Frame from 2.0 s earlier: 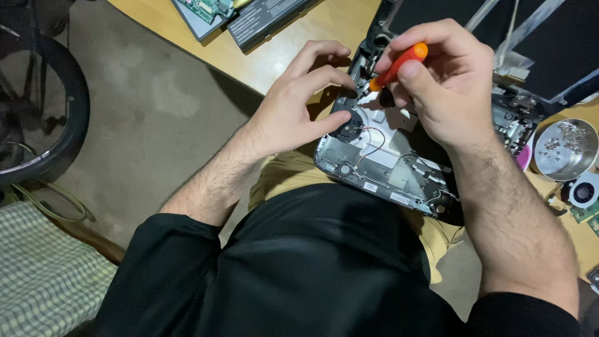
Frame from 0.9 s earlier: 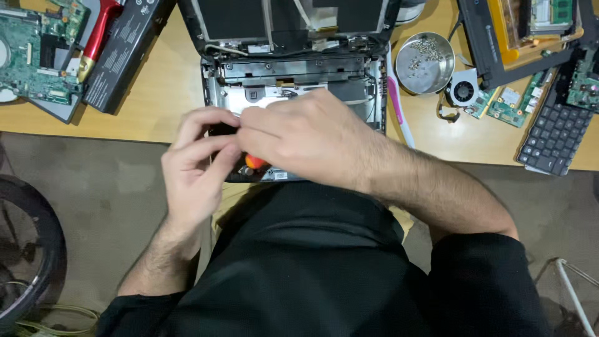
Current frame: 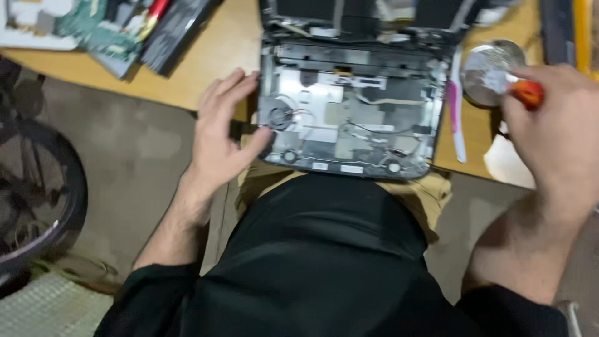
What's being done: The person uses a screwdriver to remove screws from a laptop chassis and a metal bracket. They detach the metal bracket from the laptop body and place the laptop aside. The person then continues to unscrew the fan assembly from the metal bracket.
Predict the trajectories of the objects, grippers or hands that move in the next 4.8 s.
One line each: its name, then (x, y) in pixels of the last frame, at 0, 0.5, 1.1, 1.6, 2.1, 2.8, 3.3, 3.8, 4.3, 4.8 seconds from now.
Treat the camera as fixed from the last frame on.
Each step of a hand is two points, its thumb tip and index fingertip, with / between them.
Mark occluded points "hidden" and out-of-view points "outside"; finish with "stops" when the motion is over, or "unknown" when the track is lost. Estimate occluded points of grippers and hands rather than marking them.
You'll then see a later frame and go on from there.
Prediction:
orange-handled screwdriver: (526, 92) (336, 112) (288, 116) (270, 124) (259, 120) (264, 119) (264, 109) (268, 114) stops
dark gray laptop with star sticker: (351, 94) (342, 81) (341, 81) (342, 79) (351, 76) stops
left hand: (270, 128)/(254, 82) (281, 166)/(270, 105) (286, 172)/(271, 117) (286, 171)/(272, 117) (288, 169)/(268, 121) (287, 168)/(273, 120) stops
right hand: (516, 93)/(510, 70) (318, 119)/(321, 114) (270, 122)/(276, 111) (250, 137)/(250, 105) (257, 126)/(246, 113) (266, 113)/(264, 111) (267, 99)/(249, 103) (264, 115)/(272, 107) (267, 109)/(257, 108) (277, 97)/(257, 108)

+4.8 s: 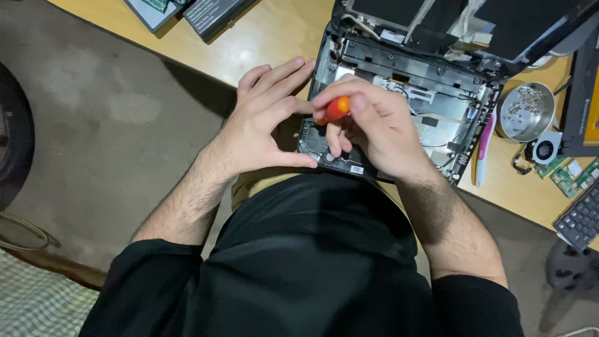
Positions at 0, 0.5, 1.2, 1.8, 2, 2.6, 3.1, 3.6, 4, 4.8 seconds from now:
orange-handled screwdriver: (334, 110) (332, 112) (331, 107) (334, 102) (337, 107) (335, 103) (336, 107) (337, 102) (335, 103) (352, 97)
left hand: (322, 166)/(316, 112) (321, 168)/(316, 112) (321, 169)/(316, 112) (320, 167)/(317, 110) (320, 168)/(316, 112) (321, 166)/(316, 111) (321, 167)/(316, 112) (322, 163)/(319, 108) (313, 135)/(315, 111) (307, 127)/(310, 120)
right hand: (353, 97)/(316, 103) (341, 116)/(323, 86) (349, 108)/(329, 87) (351, 98)/(319, 77) (338, 111)/(342, 98) (351, 105)/(326, 80) (336, 112)/(336, 95) (347, 103)/(332, 86) (343, 107)/(329, 87) (370, 86)/(352, 79)

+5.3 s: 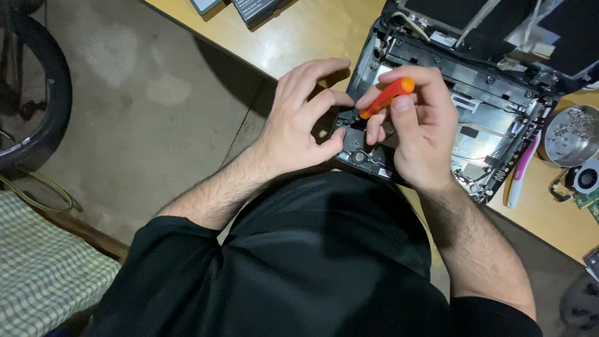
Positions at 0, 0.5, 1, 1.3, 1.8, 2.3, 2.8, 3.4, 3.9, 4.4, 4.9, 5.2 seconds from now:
orange-handled screwdriver: (384, 99) (378, 100) (372, 106) (372, 109) (374, 103) (375, 103) (368, 109) (376, 98) (371, 104) (377, 109) (378, 101) (380, 102)
right hand: (399, 94)/(385, 81) (391, 101)/(381, 85) (394, 104)/(377, 92) (385, 113)/(382, 98) (392, 103)/(365, 84) (386, 103)/(395, 90) (370, 112)/(376, 99) (396, 95)/(370, 85) (383, 107)/(369, 93) (401, 112)/(380, 87) (381, 100)/(374, 88) (377, 102)/(384, 91)

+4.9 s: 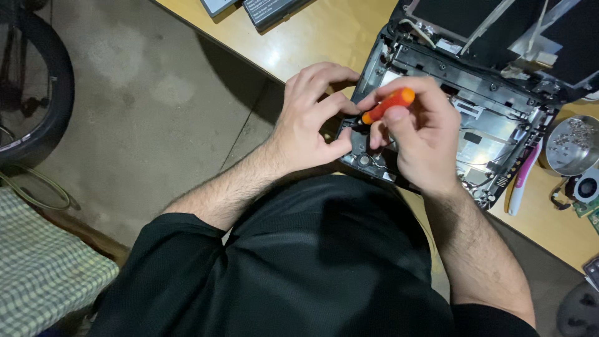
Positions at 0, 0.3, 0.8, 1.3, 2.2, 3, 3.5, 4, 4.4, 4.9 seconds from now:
orange-handled screwdriver: (386, 106) (387, 106) (391, 99) (427, 114) (453, 216) (575, 182) (526, 254) (527, 260) (526, 267) (557, 296)
dark gray laptop with star sticker: (464, 105) (463, 104) (464, 106) (464, 107) (487, 124) (487, 124) (471, 127) (472, 120) stops
metal bracket with black fan: (359, 120) (359, 120) (359, 120) (359, 120) (359, 120) (402, 122) (390, 119) (416, 116) (473, 214) (527, 253)
left hand: (348, 128)/(351, 113) (346, 125)/(352, 113) (350, 127)/(350, 112) (353, 126)/(349, 122) (432, 185)/(421, 186) (373, 128)/(363, 120) (353, 134)/(385, 88) (374, 142)/(386, 111) (431, 225)/(427, 207) (390, 21)/outside
right hand: (388, 105)/(381, 93) (384, 106)/(392, 96) (413, 95)/(391, 74) (453, 107)/(427, 88) (410, 202)/(424, 181) (580, 159)/(596, 153) (497, 216)/(502, 212) (510, 217)/(505, 215) (496, 245)/(481, 229) (530, 274)/(526, 267)

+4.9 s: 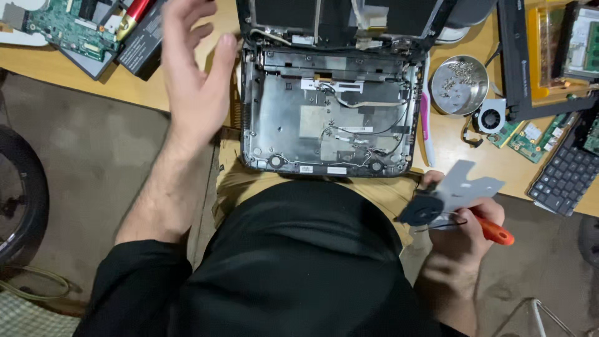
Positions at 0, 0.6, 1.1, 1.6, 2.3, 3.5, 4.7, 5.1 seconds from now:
orange-handled screwdriver: (489, 228) (464, 207) (456, 205) (445, 188) (448, 177) (443, 136) (400, 135) (433, 139)
dark gray laptop with star sticker: (332, 92) (336, 83) (337, 106) (352, 132) (330, 117) (329, 114) (328, 113) (313, 121)
metal bracket with black fan: (449, 197) (445, 157) (435, 155) (414, 141) (415, 119) (334, 106) (343, 107) (352, 112)
left hand: (225, 34)/outside (242, 33)/(242, 10) (250, 69)/outside (236, 83)/(245, 87) (267, 154)/(285, 156) (313, 136)/(314, 98) (271, 154)/(243, 126) (257, 152)/(252, 119)
right hand: (460, 216)/(457, 210) (439, 182)/(442, 190) (437, 178)/(432, 182) (425, 164)/(426, 169) (428, 149)/(424, 157) (438, 127)/(409, 129) (364, 141)/(393, 154) (373, 139)/(414, 161)

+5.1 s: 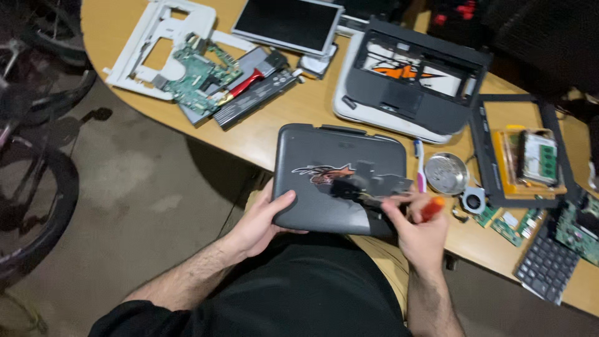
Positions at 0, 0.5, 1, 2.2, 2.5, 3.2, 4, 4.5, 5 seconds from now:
orange-handled screwdriver: (430, 210) (437, 182) (401, 153) (355, 194) (410, 212) outside outside outside outside
dark gray laptop with star sticker: (339, 180) (303, 157) (281, 130) (322, 146) (316, 147) outside outside outside outside
metal bracket with black fan: (367, 185) (385, 168) (349, 137) (312, 170) (300, 179) outside outside outside outside
left hand: (294, 193)/(292, 173) (239, 178)/(253, 160) (219, 153)/(230, 139) (290, 169)/(290, 158) (278, 171)/(274, 165) (588, 286)/(585, 281) outside outside outside
right hand: (382, 204)/(415, 226) (385, 182)/(415, 201) (359, 160)/(382, 173) (336, 185)/(349, 193) (379, 201)/(402, 214) outside outside outside outside

